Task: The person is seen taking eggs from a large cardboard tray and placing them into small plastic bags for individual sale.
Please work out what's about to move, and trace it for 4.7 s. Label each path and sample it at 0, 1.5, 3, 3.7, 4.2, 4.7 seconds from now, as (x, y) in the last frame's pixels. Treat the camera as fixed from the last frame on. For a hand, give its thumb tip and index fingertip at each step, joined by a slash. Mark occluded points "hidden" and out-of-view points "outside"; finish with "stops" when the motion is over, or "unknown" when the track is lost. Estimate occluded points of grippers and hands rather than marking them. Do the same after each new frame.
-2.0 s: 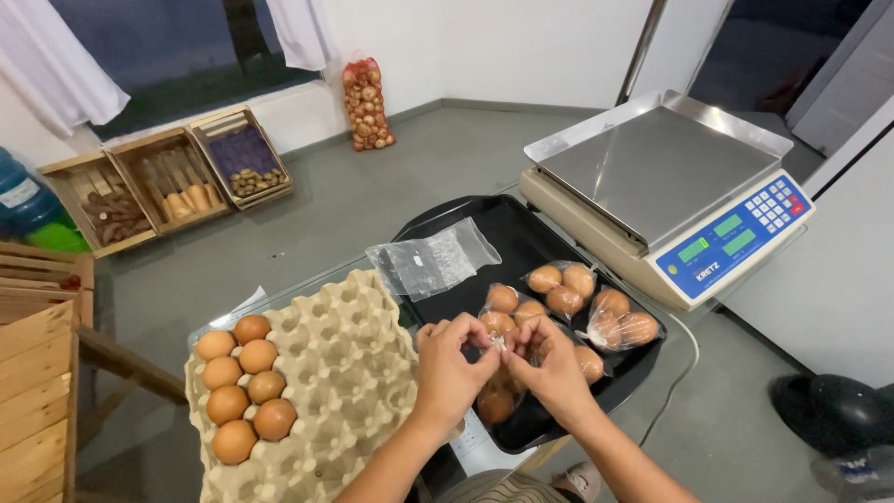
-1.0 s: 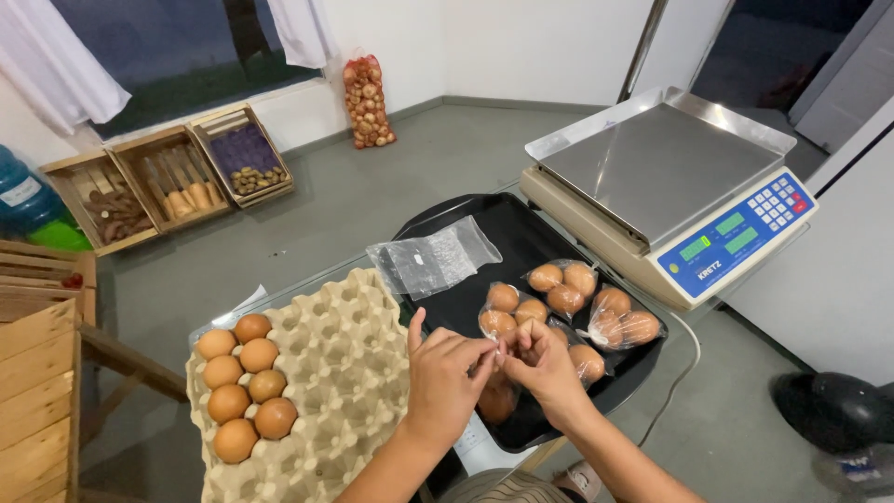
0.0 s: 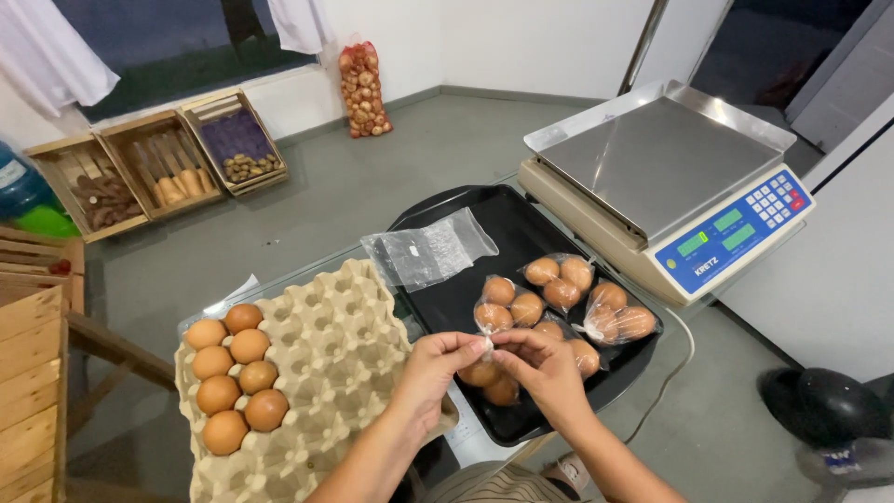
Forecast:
knotted clear bag of eggs: (492, 377) (494, 364) (520, 232) stops
clear plastic bag: (441, 247) (441, 247) (441, 247) (491, 306) (547, 358) (540, 396)
left hand: (486, 344)/(489, 344) (482, 339)/(484, 344) (382, 424)/(376, 404) (495, 309)/(491, 273) (503, 268)/(498, 300) (512, 307)/(532, 321)
right hand: (492, 355)/(491, 341) (484, 380)/(485, 344) (470, 233)/(476, 217) (513, 283)/(505, 278) (589, 250)/(575, 282) (589, 353)/(562, 359)

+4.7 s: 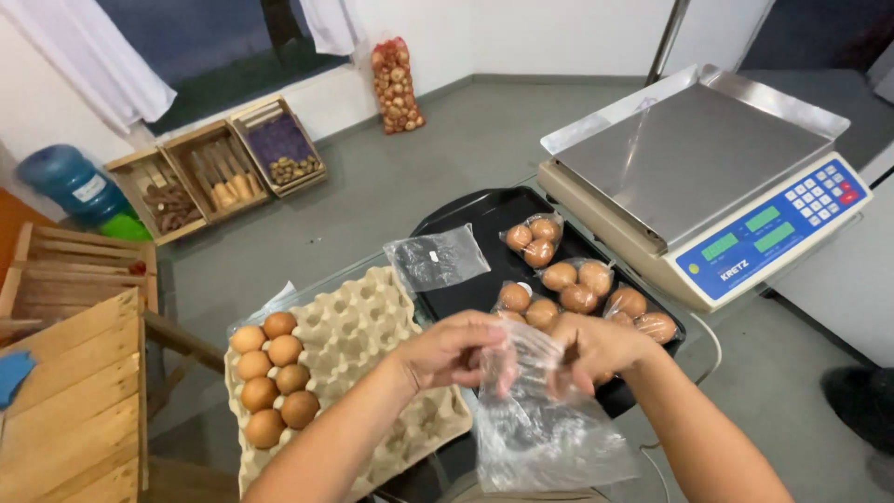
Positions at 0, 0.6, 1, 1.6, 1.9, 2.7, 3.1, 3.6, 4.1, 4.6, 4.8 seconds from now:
clear plastic bag: (538, 416) (514, 360) (508, 370) (505, 365) (504, 358) (501, 363) (519, 382) (517, 366) (512, 368) (498, 379) (498, 379)
brown egg: (299, 408) hidden hidden hidden (291, 410) (442, 363) (510, 372) stops
brown egg: (264, 428) (264, 428) (264, 428) (264, 428) (264, 428) (264, 428) (264, 428) (264, 428) (265, 426) (235, 426) (424, 371)
left hand: (504, 335)/(525, 347) (477, 372)/(477, 368) (470, 376)/(470, 376) (382, 347)/(415, 331) (295, 424)/(289, 398) (446, 388)/(437, 337) (507, 397)/(523, 358) (417, 367)/(433, 336) (283, 434)/(245, 415) (256, 432)/(231, 399) (422, 392)/(416, 348)
right hand: (576, 383)/(557, 383) (533, 403)/(544, 388) (530, 418)/(530, 398) (525, 398)/(509, 373) (527, 388)/(520, 369) (524, 384)/(517, 367) (536, 383)/(530, 383) (537, 388)/(518, 371) (536, 384)/(515, 369) (528, 391)/(505, 380) (527, 392)/(504, 380)

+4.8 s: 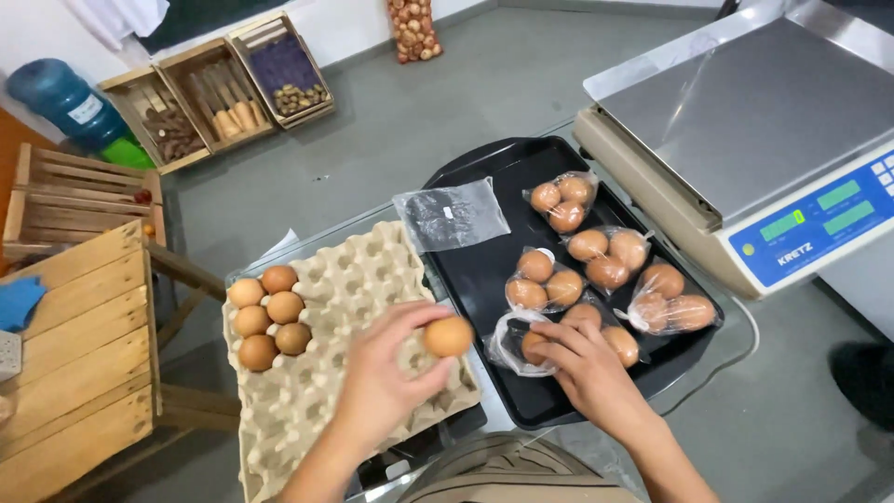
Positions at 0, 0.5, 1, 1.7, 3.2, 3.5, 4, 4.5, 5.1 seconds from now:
clear plastic bag: (521, 344) (531, 346) (509, 344) (512, 342) (529, 342) (519, 339) (558, 348) (547, 346) (543, 336)
brown egg: (536, 347) (536, 347) hidden hidden (540, 357) (536, 358) (544, 365) (551, 372) (545, 360)
brown egg: (447, 335) (509, 333) (502, 335) (511, 340) (500, 354) (498, 356) (508, 365) (518, 375) (507, 355)
speckled brown egg: (292, 338) (292, 338) (292, 338) (292, 338) (293, 335) (390, 324) (550, 339) (557, 341) (561, 331)
left hand: (447, 362)/(443, 315) (508, 354)/(519, 317) (475, 336)/(507, 313) (492, 312)/(494, 322) (294, 353)/(291, 331) (402, 349)/(387, 306) (547, 363)/(558, 311) (536, 352)/(549, 296) (279, 343)/(239, 334)
right hand: (554, 362)/(531, 348) (546, 367)/(536, 343) (531, 374)/(502, 330) (530, 368)/(511, 335) (575, 333)/(567, 333) (568, 337)/(554, 335) (582, 345)/(568, 337) (555, 362)/(553, 328) (563, 355)/(561, 318)

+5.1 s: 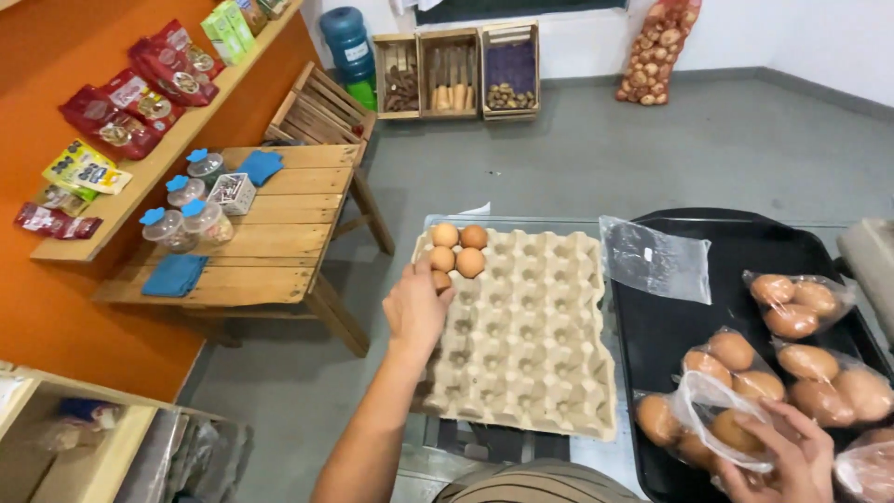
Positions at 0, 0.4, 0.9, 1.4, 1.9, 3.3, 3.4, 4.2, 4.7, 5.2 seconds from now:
clear plastic bag: (710, 422) (696, 424) (711, 439) (702, 436) (696, 430) (688, 423) (690, 423) (697, 421) (687, 441) (689, 449)
brown egg: (658, 418) (655, 421) (662, 435) (662, 432) (662, 426) (659, 423) (660, 423) hidden hidden hidden
brown egg: (440, 281) (456, 273) (717, 406) (696, 414) (695, 410) hidden hidden hidden hidden hidden
left hand: (452, 290)/(428, 266) (474, 288)/(460, 258) (714, 429)/(735, 396) (698, 415)/(717, 406) (669, 382)/(670, 388) (637, 391)/(630, 381) (654, 393)/(628, 403) (716, 426)/(724, 418) (705, 411)/(684, 407) (697, 420)/(684, 408)
right hand: (723, 454)/(745, 417) (707, 451)/(729, 422) (707, 450)/(744, 427) (707, 448)/(712, 417) (717, 451)/(713, 428) (729, 436)/(775, 456) (745, 432)/(783, 458) (720, 397)/(728, 401) (717, 401)/(717, 408) (727, 413)/(727, 415)

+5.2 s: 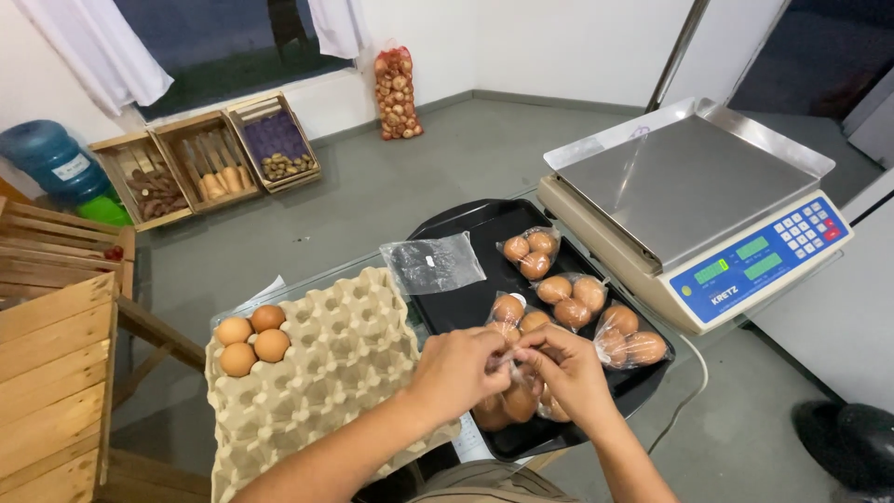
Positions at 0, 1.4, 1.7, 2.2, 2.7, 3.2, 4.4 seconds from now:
clear plastic bag: (507, 395) (496, 396) (496, 389) (495, 389) (496, 381) (497, 400) (508, 404)
left hand: (503, 370)/(492, 366) (504, 366)/(503, 371) (496, 350)/(499, 355) (475, 363)/(478, 361) (491, 331)/(495, 345) (514, 348)/(511, 340) (507, 353)/(514, 359)
right hand: (516, 352)/(517, 354) (505, 367)/(528, 340) (507, 360)/(513, 343) (521, 361)/(526, 367) (502, 373)/(508, 370) (521, 344)/(519, 348) (518, 365)/(536, 343)

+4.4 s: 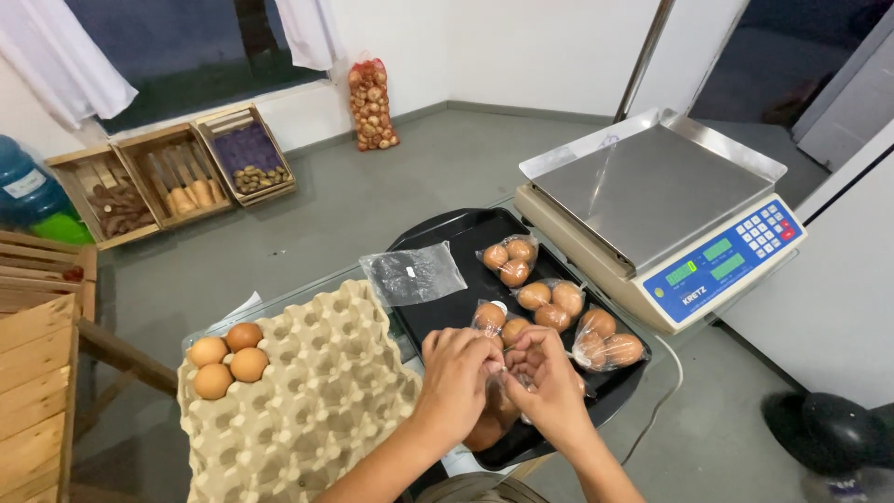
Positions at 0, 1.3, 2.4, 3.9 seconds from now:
clear plastic bag: (493, 414) (486, 397) (491, 392) (469, 282)
left hand: (489, 362)/(497, 367) (484, 362)/(468, 345) (516, 416)/(484, 339) (472, 275)/(448, 263)
right hand: (501, 374)/(518, 350) (496, 367)/(500, 363) (502, 370)/(503, 380) (538, 373)/(540, 370)

